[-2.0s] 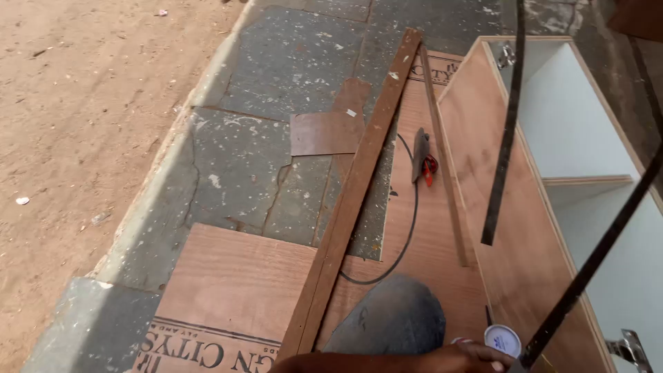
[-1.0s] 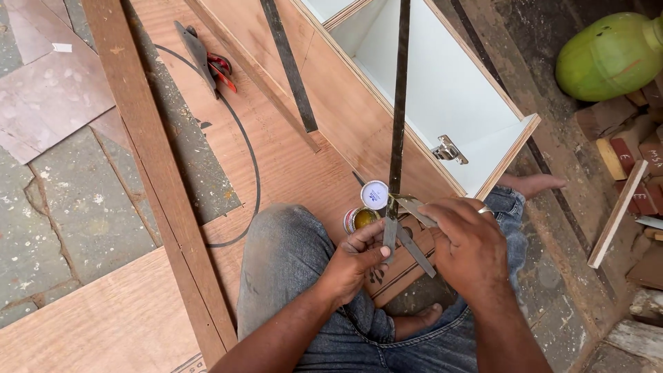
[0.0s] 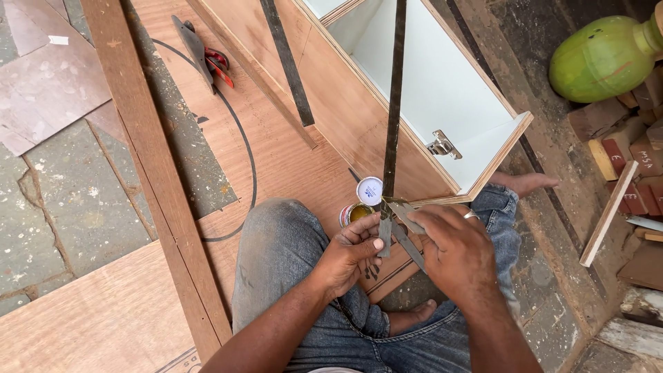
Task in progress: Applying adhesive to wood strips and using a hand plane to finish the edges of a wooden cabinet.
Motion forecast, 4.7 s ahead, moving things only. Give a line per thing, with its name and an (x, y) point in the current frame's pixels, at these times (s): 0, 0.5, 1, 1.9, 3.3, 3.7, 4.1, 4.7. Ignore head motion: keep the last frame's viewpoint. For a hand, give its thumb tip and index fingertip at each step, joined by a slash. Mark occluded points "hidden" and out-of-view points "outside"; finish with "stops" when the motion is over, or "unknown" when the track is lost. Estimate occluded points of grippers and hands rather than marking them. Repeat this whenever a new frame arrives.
long dark edge-banding strip: (394, 119) (392, 130) (390, 135) (396, 146) (389, 151) (391, 161) (391, 155) (391, 128)
flat laminate glue spreader: (406, 216) (401, 275) (413, 265) (425, 282) (412, 281) (417, 311) (432, 323) (374, 233)
left hand: (379, 240)/(384, 217) (352, 216)/(386, 220) (353, 218)/(386, 221) (389, 230)/(400, 214) (382, 229)/(393, 211) (382, 230)/(394, 216) (379, 228)/(390, 214) (367, 227)/(378, 209)
right hand: (426, 234)/(417, 215) (426, 298)/(410, 274) (437, 289)/(428, 269) (447, 299)/(443, 284) (448, 308)/(428, 288) (440, 335)/(427, 319) (446, 337)/(443, 324) (400, 247)/(402, 243)

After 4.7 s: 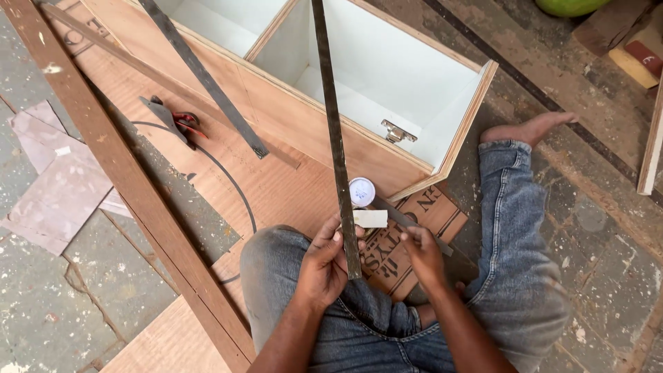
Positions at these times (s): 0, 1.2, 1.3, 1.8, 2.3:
long dark edge-banding strip: (335, 130) (364, 115) (367, 113) (510, 106) (612, 117)
left hand: (337, 233)/(348, 211) (379, 242)/(393, 236) (403, 282)/(416, 269) (481, 322)/(492, 297) (510, 337)/(526, 308)
right hand: (403, 234)/(408, 229) (453, 291)/(449, 281) (478, 280)/(468, 267) (510, 299)/(518, 279) (569, 316)/(569, 305)

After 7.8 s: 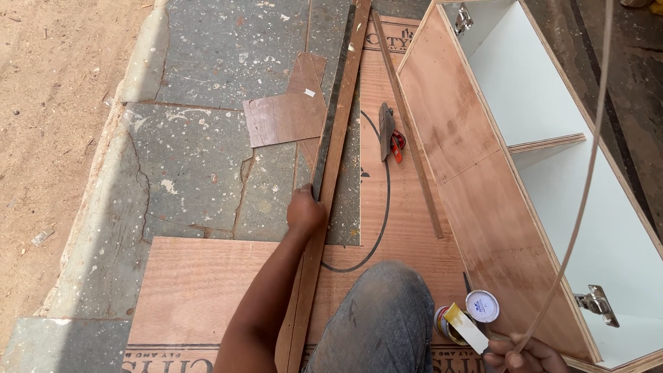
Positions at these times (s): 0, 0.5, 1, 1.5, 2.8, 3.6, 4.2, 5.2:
long dark edge-banding strip: hidden (440, 146) (419, 145) (393, 153) (355, 117) (356, 133) (365, 136) (365, 136)
long dark edge-banding strip: (336, 88) (336, 105) (339, 129) stops
red and grey hand plane: (391, 135) (391, 135) (391, 135) (391, 135) (391, 135) (391, 135) (391, 135) (387, 148)
flat metal file: (467, 282) (467, 282) (467, 282) (467, 282) (467, 282) (467, 282) (467, 282) (492, 367)
left hand: (322, 200)/(309, 182) (319, 210)/(304, 189) (392, 292)/(399, 270) (377, 269)/(381, 250) (324, 214)/(339, 213) (344, 233)/(341, 228) (516, 318)/(504, 298) (389, 170)/(378, 172)

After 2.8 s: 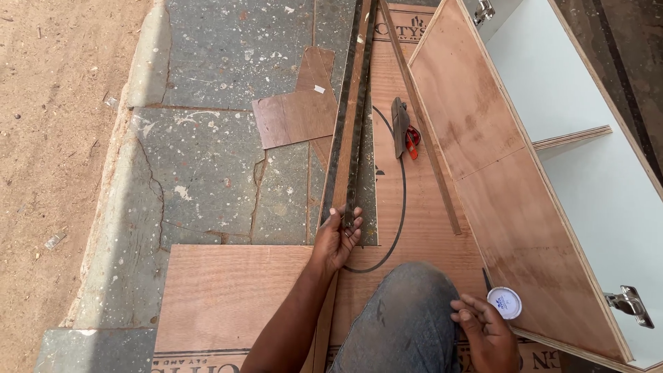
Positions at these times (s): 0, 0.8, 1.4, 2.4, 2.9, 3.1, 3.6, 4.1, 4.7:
long dark edge-banding strip: (359, 104) (362, 121) (371, 124) stops
flat laminate glue spreader: (500, 327) (500, 327) (500, 327) (500, 327) (500, 327) (500, 327) (500, 327) (500, 327) (516, 370)
red and grey hand plane: (404, 130) (404, 130) (404, 130) (395, 134) (374, 155) (325, 155) (294, 194) stops
flat metal file: (487, 280) (487, 280) (487, 280) (509, 353) (496, 341) (504, 337) (599, 346) outside outside
small adhesive tin with white lid: (497, 310) (497, 310) (497, 310) (497, 310) (497, 310) (497, 310) (497, 310) (497, 310) (507, 345)
left hand: (333, 208)/(348, 205) (356, 227)/(352, 222) (535, 305)/(522, 284) (397, 158)/(385, 160) (365, 178)/(361, 187) (322, 181)/(316, 191) (300, 222)/(279, 227) (555, 328)/(540, 296) outside/(510, 339)
right hand: (463, 312)/(463, 297) (510, 372)/(507, 364) (481, 344)/(517, 330) outside outside outside outside outside outside

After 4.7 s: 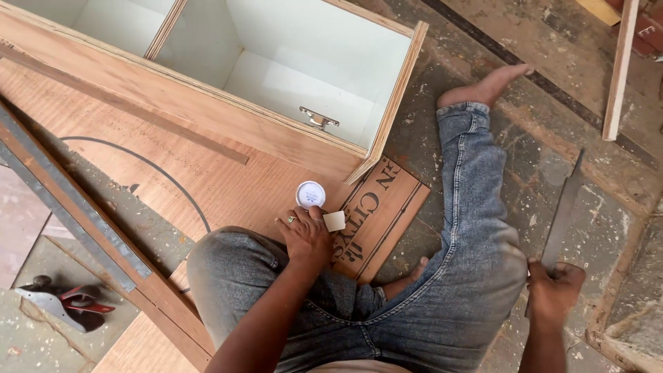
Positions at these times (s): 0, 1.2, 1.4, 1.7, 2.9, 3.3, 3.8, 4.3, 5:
flat laminate glue spreader: (330, 222) (347, 244) (336, 241) stops
small adhesive tin with white lid: (313, 212) (346, 230) (349, 229) (336, 236) stops
plywood cabinet with white interior: (186, 57) (186, 57) (186, 57) (186, 57) (160, 34) (165, 33) (188, 46) (246, 74) (301, 97)
black pen: hidden hidden hidden hidden (436, 183) (437, 197) (435, 216) hidden hidden
green utility knife: hidden hidden hidden hidden (460, 202) (450, 215) (438, 230) (427, 244) (431, 256)
left hand: (334, 237)/(308, 209) (351, 248)/(334, 209) (278, 189)/(263, 174) (239, 145)/(213, 99) (272, 148)/(249, 122) (275, 148)/(255, 125) (313, 153)/(291, 136) (371, 179)/(352, 161) (425, 202)/(413, 175)
right hand: (533, 263)/(552, 268) (382, 193)/(390, 175) (360, 210)/(369, 183) (378, 210)/(391, 192) (404, 194)/(407, 197) (436, 215)/(447, 202) (432, 223)/(445, 214) (432, 226)/(456, 215) (433, 231)/(465, 211)

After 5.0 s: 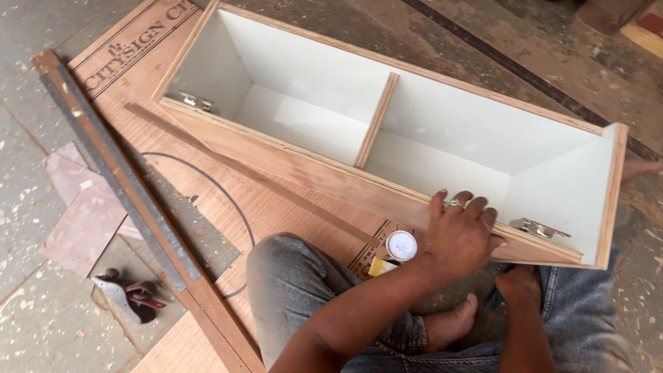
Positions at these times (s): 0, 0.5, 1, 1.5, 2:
flat laminate glue spreader: (382, 267) (382, 267) (403, 281) (406, 277) (447, 272)
green utility knife: (494, 297) (500, 292) (510, 284) stops
left hand: (501, 246)/(488, 216) (367, 205)/(366, 193) (353, 204)/(350, 201) (373, 237)/(367, 235) (375, 243)/(368, 237)
right hand: (496, 271)/(533, 251) (506, 279)/(515, 273) (424, 306)/(430, 285) (415, 301)/(423, 275) (456, 290)/(457, 278)

